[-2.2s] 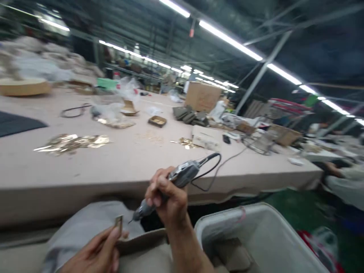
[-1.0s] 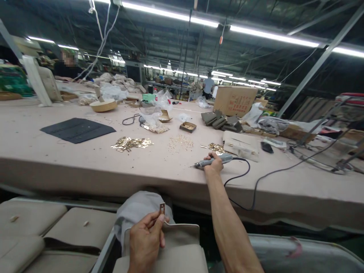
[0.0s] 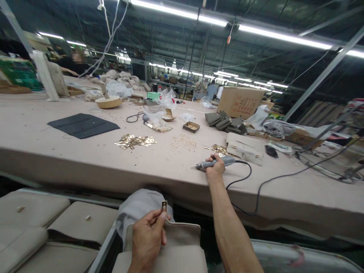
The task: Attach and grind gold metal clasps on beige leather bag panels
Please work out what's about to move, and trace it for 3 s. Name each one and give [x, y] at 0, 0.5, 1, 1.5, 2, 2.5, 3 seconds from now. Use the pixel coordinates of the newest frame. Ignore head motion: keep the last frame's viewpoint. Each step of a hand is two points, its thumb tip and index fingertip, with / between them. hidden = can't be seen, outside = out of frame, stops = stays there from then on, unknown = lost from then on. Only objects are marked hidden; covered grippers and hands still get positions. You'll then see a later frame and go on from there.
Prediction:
gray corded electric screwdriver: [215, 163] [210, 184] [191, 196] [182, 197] [164, 199] [160, 196] [156, 193]
beige leather bag: [171, 258] outside outside outside outside outside outside
gold metal clasp plate: [164, 206] [166, 211] [165, 210] [164, 212] [161, 228] [160, 227] [165, 226]
left hand: [168, 211]/[167, 214] [166, 217]/[172, 214] [166, 217]/[170, 215] [165, 218]/[169, 215] [164, 225]/[167, 225] stops
right hand: [216, 152]/[217, 157] [203, 172]/[207, 174] [176, 188]/[178, 192] [159, 199]/[164, 202] [138, 214]/[149, 209] unknown

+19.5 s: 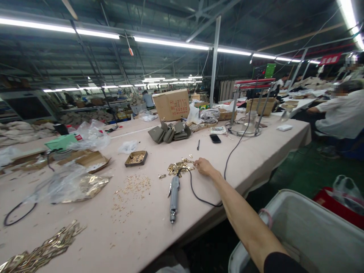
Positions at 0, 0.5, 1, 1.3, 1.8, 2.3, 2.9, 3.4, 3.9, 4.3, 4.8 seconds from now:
gold metal clasp plate: [195, 163] [200, 162] [190, 202] outside outside outside outside outside outside outside outside
right hand: [197, 166]/[194, 165] [198, 162]/[199, 162] [190, 201]/[190, 197] outside outside outside outside outside outside outside outside

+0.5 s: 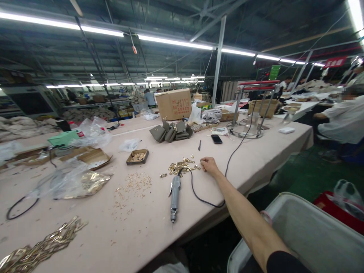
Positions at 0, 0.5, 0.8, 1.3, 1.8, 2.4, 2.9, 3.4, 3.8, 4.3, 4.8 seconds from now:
gold metal clasp plate: [201, 162] [192, 201] outside outside outside outside outside outside outside outside outside
right hand: [199, 162]/[200, 162] [191, 201]/[192, 196] outside outside outside outside outside outside outside outside outside

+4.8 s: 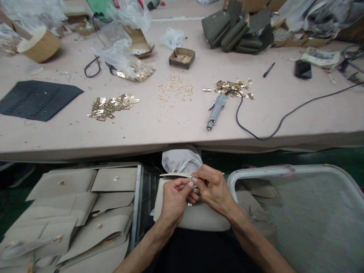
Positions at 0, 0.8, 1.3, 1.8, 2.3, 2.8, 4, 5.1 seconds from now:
gold metal clasp plate: [195, 187] [189, 179] [192, 179] [194, 174] [195, 173] [194, 170] [191, 168] [189, 170]
left hand: [196, 182]/[196, 185] [193, 178]/[193, 184] [191, 179]/[192, 181] [198, 179]/[200, 173] [199, 178]/[200, 172] [198, 175]/[200, 171] [193, 171]/[194, 166] [190, 172]/[190, 173]
right hand: [196, 178]/[192, 182] [196, 188]/[187, 181] [199, 181]/[194, 185] [196, 174]/[196, 180] [199, 176]/[195, 179] [198, 173]/[194, 177] [194, 171]/[192, 177] [192, 172]/[191, 174]

